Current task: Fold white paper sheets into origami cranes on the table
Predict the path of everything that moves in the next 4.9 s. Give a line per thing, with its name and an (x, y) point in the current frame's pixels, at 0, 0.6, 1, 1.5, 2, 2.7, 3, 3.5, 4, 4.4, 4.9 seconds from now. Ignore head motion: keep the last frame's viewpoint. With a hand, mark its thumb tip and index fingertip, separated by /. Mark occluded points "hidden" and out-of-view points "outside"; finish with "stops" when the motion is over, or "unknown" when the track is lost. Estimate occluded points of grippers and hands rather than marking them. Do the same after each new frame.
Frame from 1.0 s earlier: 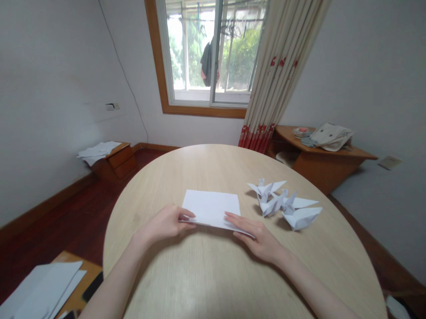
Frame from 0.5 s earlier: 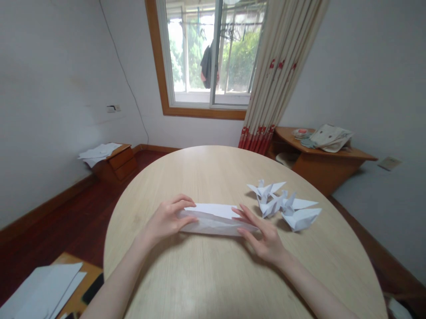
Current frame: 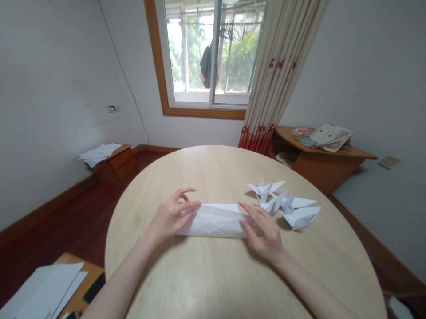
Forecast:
left hand: (193, 209)/(200, 205) (202, 215)/(206, 199) (210, 226)/(209, 200) (213, 231)/(213, 212) (213, 233)/(213, 213) (202, 237)/(203, 209) (194, 238)/(197, 206) (188, 240)/(193, 205) (188, 242)/(195, 205) (211, 229)/(207, 201) (217, 244)/(213, 205)
right hand: (245, 219)/(242, 202) (237, 224)/(226, 208) (223, 231)/(214, 211) (220, 233)/(215, 213) (218, 234)/(217, 215) (229, 234)/(223, 213) (234, 235)/(230, 208) (238, 236)/(236, 208) (238, 235)/(235, 208) (238, 235)/(235, 207) (236, 231)/(234, 203)

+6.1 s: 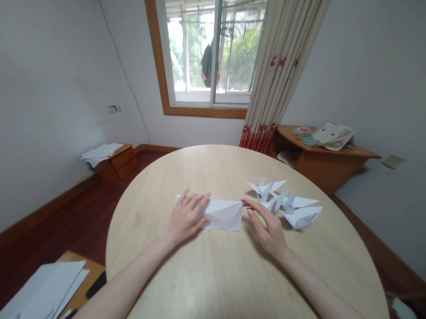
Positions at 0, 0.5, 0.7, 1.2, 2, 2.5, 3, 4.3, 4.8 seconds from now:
white paper sheet: (210, 214) (212, 217) (212, 216) (213, 227) (212, 236) (211, 235) (211, 233) (216, 219) (218, 218)
left hand: (211, 217)/(211, 193) (203, 212)/(212, 199) (202, 214)/(211, 199) (205, 217)/(208, 213) (203, 227)/(204, 223) (204, 242)/(206, 216) (203, 233)/(211, 214) (198, 229)/(202, 235) (197, 210)/(203, 197)
right hand: (251, 212)/(242, 202) (255, 218)/(244, 212) (256, 219)/(244, 212) (230, 226)/(221, 217) (223, 237)/(214, 222) (224, 238)/(216, 222) (224, 252)/(214, 228) (246, 249)/(226, 231) (246, 222)/(242, 197)

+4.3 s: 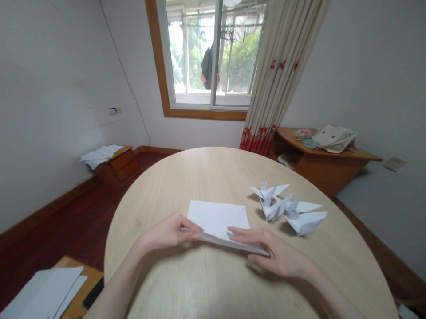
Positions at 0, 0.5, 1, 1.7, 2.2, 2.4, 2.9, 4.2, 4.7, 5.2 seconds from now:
left hand: (200, 236)/(204, 242) (199, 216)/(205, 203) (200, 217)/(214, 203) (214, 229)/(215, 211) (216, 232)/(215, 213) (217, 232)/(216, 214) (214, 238)/(216, 213) (219, 230)/(207, 213) (216, 231)/(207, 218) (215, 232)/(208, 220)
right hand: (250, 257)/(229, 238) (250, 229)/(246, 203) (247, 227)/(236, 213) (224, 233)/(221, 211) (220, 233)/(221, 213) (219, 233)/(221, 213) (223, 238)/(221, 213) (231, 233)/(226, 209) (238, 227)/(226, 215) (244, 232)/(226, 222)

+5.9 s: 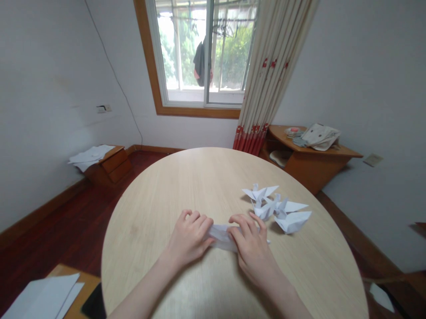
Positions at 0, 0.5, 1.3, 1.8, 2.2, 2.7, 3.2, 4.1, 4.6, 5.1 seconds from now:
white paper sheet: (221, 237) (223, 235) (223, 232) (226, 231) (225, 230) (224, 232) (223, 234) (216, 212) (219, 217) (220, 219)
left hand: (214, 236)/(210, 228) (215, 237)/(216, 231) (214, 233)/(211, 229) (194, 226)/(208, 226) (197, 228)/(213, 227) (199, 230)/(213, 228) (197, 233)/(216, 221) (200, 206)/(202, 206) (201, 213)/(204, 207) (201, 219)/(199, 203)
right hand: (242, 236)/(227, 235) (238, 238)/(225, 239) (235, 234)/(228, 229) (262, 233)/(248, 228) (264, 236)/(243, 230) (253, 236)/(236, 233) (248, 239)/(235, 221) (242, 217)/(240, 218) (241, 218)/(238, 216) (240, 226)/(240, 211)

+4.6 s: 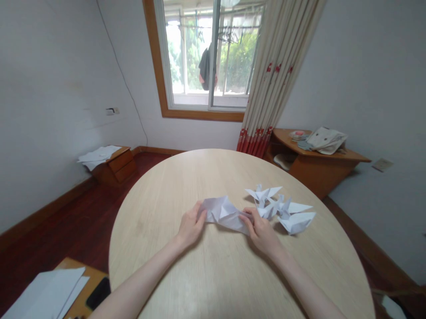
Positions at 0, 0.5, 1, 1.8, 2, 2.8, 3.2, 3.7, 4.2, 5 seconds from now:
white paper sheet: (223, 214) (223, 216) (221, 215) (220, 212) (220, 212) (224, 215) (223, 219) (212, 213) (214, 210) (218, 221)
left hand: (205, 210)/(208, 204) (205, 216)/(203, 201) (203, 215)/(201, 201) (203, 213)/(200, 201) (203, 213)/(200, 201) (210, 223)/(211, 203) (219, 236)/(216, 205) (214, 218)/(209, 209) (212, 212)/(210, 207) (217, 222)/(214, 218)
right hand: (244, 216)/(241, 214) (243, 224)/(243, 209) (242, 234)/(241, 203) (238, 222)/(237, 224) (238, 222)/(236, 221) (239, 226)/(237, 217) (236, 228)/(230, 226) (233, 237)/(225, 221) (235, 229)/(230, 225) (240, 229)/(229, 224)

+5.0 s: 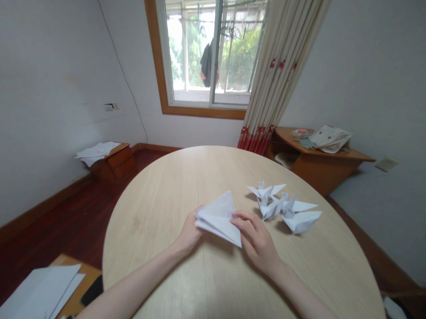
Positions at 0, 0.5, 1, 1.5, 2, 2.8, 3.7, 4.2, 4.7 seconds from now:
white paper sheet: (219, 220) (219, 219) (220, 230) (222, 223) (233, 232) (223, 237) stops
left hand: (217, 220)/(215, 216) (219, 227)/(215, 209) (218, 219)/(215, 220) (216, 215)/(212, 213) (219, 221)/(220, 224) (211, 223)/(213, 224) (212, 232)/(222, 228) (220, 263)/(223, 225) (220, 256)/(223, 230)
right hand: (242, 228)/(230, 223) (244, 226)/(231, 224) (242, 222)/(236, 214) (229, 227)/(232, 228) (242, 215)/(241, 218) (231, 229)/(225, 217) (226, 245)/(220, 222) (226, 265)/(222, 222) (226, 277)/(222, 222)

